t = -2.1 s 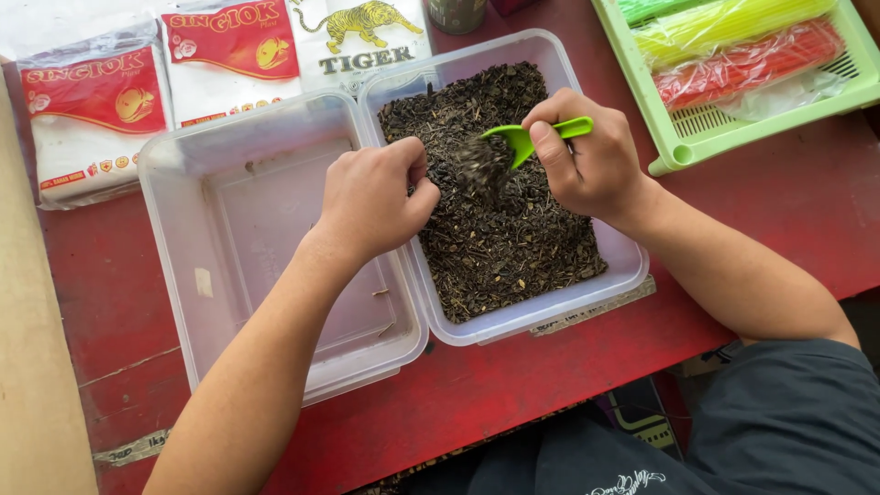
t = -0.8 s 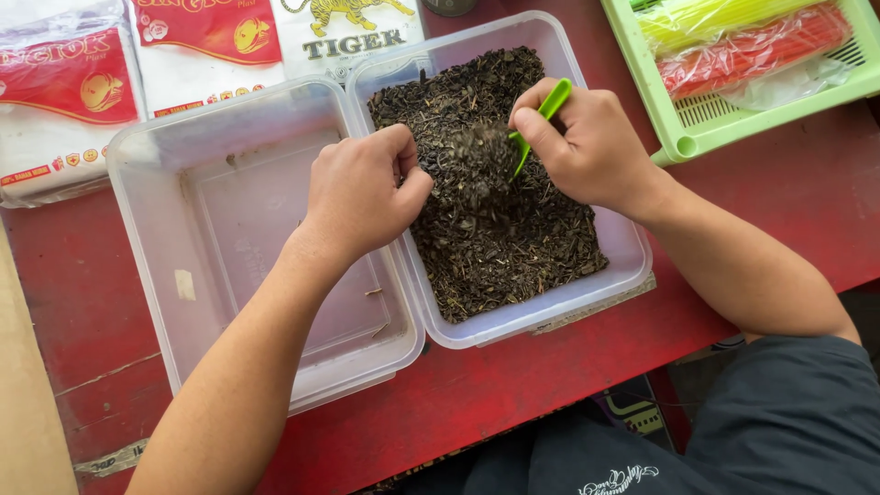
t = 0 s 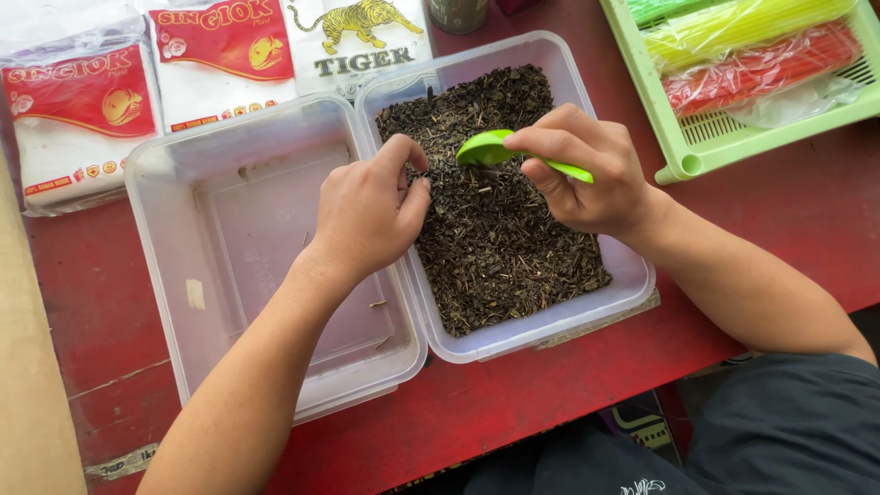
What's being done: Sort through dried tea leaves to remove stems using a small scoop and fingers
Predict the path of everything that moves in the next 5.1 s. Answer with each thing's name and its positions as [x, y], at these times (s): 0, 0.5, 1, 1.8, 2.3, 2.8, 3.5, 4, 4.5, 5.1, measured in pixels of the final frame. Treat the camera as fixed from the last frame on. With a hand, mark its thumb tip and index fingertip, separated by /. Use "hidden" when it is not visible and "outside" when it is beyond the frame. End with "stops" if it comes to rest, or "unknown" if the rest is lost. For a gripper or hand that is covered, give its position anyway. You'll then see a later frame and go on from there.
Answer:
green plastic scoop: [514, 148] [529, 143] [529, 147] [526, 149] [527, 159] [524, 159] [543, 157] [530, 160] stops
thin pale tea stem: hidden hidden hidden hidden hidden hidden hidden hidden [485, 179] [441, 147]
left hand: [420, 187]/[417, 171] [487, 200]/[491, 178] [484, 178]/[495, 170] [368, 132]/[341, 176] [375, 166]/[379, 197] [355, 148]/[340, 185] [381, 159]/[366, 161] [466, 193]/[464, 173] [468, 177]/[464, 180] [416, 145]/[426, 169]
right hand: [530, 165]/[506, 143] [534, 138]/[520, 125] [537, 140]/[525, 133] [537, 143]/[525, 136] [535, 150]/[527, 146] [531, 144]/[522, 146] [554, 138]/[540, 143] [541, 131]/[533, 143] [537, 135]/[531, 144] [533, 137]/[529, 146]

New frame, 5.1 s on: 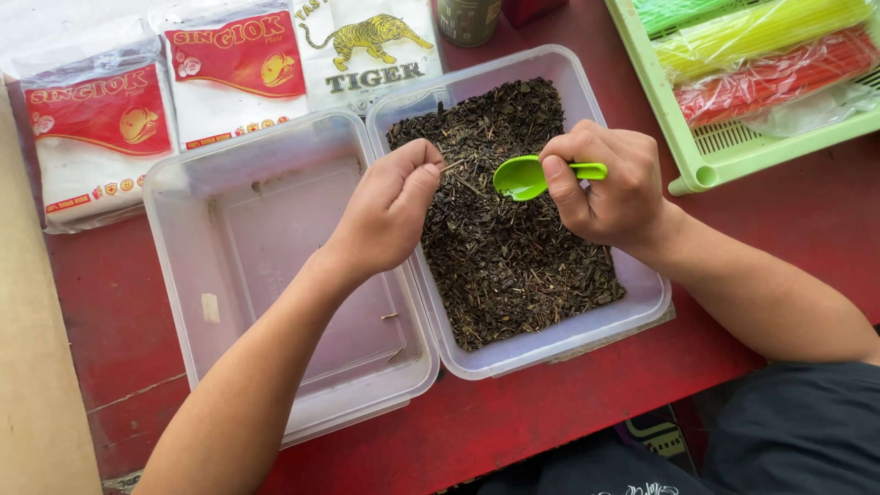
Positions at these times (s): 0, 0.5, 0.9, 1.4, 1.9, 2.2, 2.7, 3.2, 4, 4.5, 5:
thin pale tea stem: [455, 164] [473, 186] [473, 191] [478, 195] [472, 178] [471, 179] [470, 194] [454, 198] hidden hidden hidden
left hand: [430, 163]/[440, 186] [455, 179]/[465, 192] [459, 200]/[462, 195] [466, 204]/[466, 197] [460, 177]/[472, 190] [461, 180]/[468, 193] [461, 208]/[455, 211] [447, 208]/[435, 217] [469, 200]/[457, 180] [471, 206]/[458, 195] [472, 207]/[457, 197]
right hand: [548, 154]/[544, 162] [544, 153]/[541, 163] [544, 153]/[541, 161] [562, 161]/[548, 153] [575, 201]/[566, 172] [568, 195]/[566, 170] [547, 187]/[538, 163] [547, 183]/[540, 161] [545, 182]/[539, 165] [546, 179]/[540, 163] [559, 176]/[546, 168]

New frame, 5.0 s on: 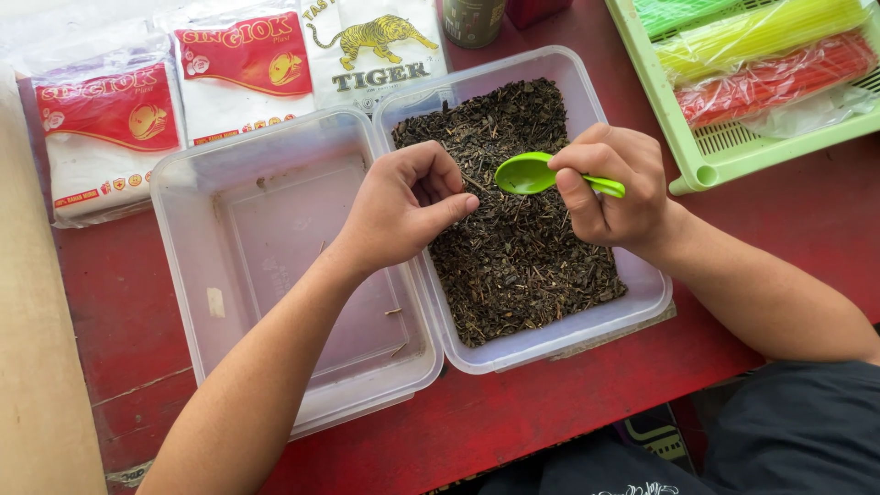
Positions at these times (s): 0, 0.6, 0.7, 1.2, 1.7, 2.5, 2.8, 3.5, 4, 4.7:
green plastic scoop: [550, 175] [548, 190] [551, 196] [544, 193] [539, 189] [535, 181] [539, 183] [547, 170] [547, 163] [542, 171]
left hand: [476, 203]/[461, 193] [475, 200]/[464, 192] [475, 200]/[464, 192] [472, 191]/[469, 189] [468, 184]/[477, 188] [455, 179]/[472, 189] [401, 165]/[411, 179] [343, 247]/[341, 231] [464, 182]/[470, 157] [457, 197]/[460, 192]
right hand: [563, 172]/[550, 164] [549, 169]/[559, 171] [549, 176]/[564, 173] [539, 166]/[573, 174] [528, 171]/[567, 184] [538, 172]/[564, 179] [544, 172]/[569, 181] [559, 169]/[578, 170] [556, 163]/[576, 161] [555, 169]/[571, 167]

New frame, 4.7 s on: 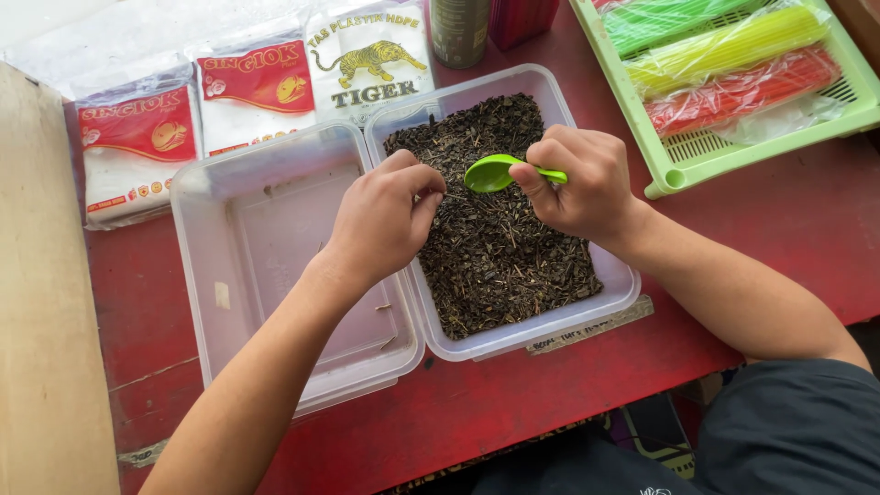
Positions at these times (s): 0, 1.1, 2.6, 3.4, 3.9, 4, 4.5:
green plastic scoop: [509, 172] [508, 170] [508, 155] [510, 166] [516, 155] stops
left hand: [437, 197]/[440, 193] [435, 175]/[440, 182] [430, 164]/[436, 190] [434, 166]/[436, 192] [437, 175]/[436, 184] [436, 178]/[437, 184] [430, 181]/[436, 182]
right hand: [518, 169]/[536, 168] [515, 171]/[537, 172] [513, 158]/[509, 150] [527, 177]/[516, 163] [531, 164]/[521, 149] stops

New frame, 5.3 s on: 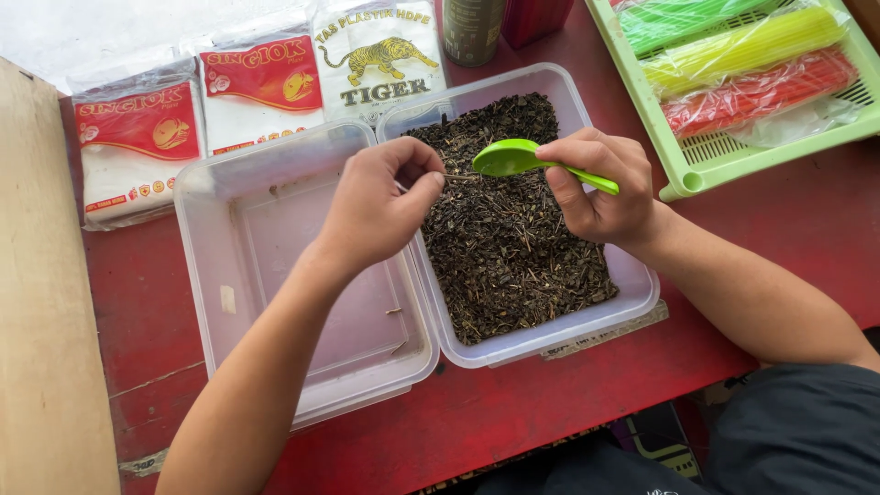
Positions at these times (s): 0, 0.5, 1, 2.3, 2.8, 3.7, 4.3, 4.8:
thin brown tea stem: [461, 176] [330, 268] hidden hidden hidden hidden hidden hidden
left hand: [439, 173]/[444, 175] [311, 258]/[301, 277] [425, 196]/[428, 189] [456, 186]/[454, 182] [467, 180]/[473, 178] [451, 166]/[442, 172] [386, 167]/[377, 193] [403, 197]/[380, 218]

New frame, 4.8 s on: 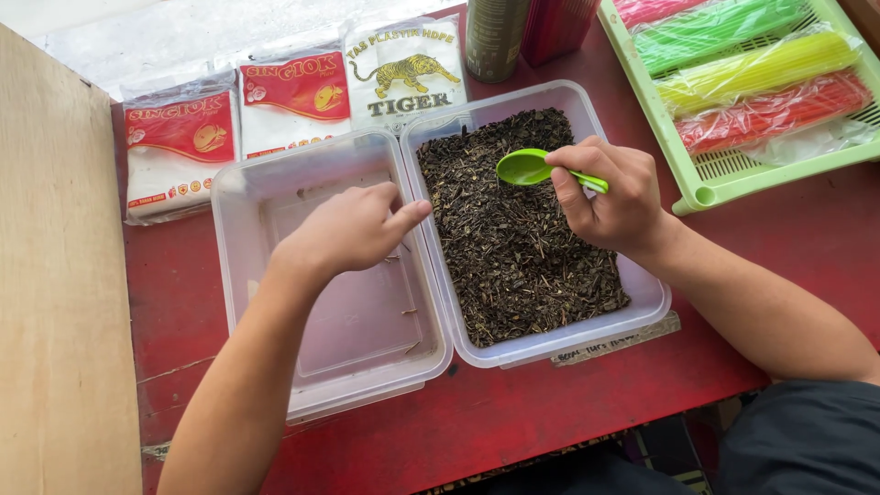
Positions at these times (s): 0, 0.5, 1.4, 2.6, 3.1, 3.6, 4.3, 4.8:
green plastic scoop: [546, 169] [561, 172] [551, 207] [549, 176] [546, 191] [540, 193] [544, 189] [543, 182]
left hand: [422, 202]/[399, 223] [428, 216]/[389, 229] [457, 222]/[436, 230] [459, 200]/[437, 218] [465, 207]/[440, 216] [469, 208]/[443, 215] [472, 198]/[445, 214] [497, 210]/[473, 227]
right hand: [553, 166]/[546, 160] [570, 157]/[563, 166] [551, 173]/[554, 190] [548, 181]/[551, 175] [553, 170]/[553, 178] [547, 159]/[544, 171] [551, 150]/[547, 164] [559, 146]/[551, 162]

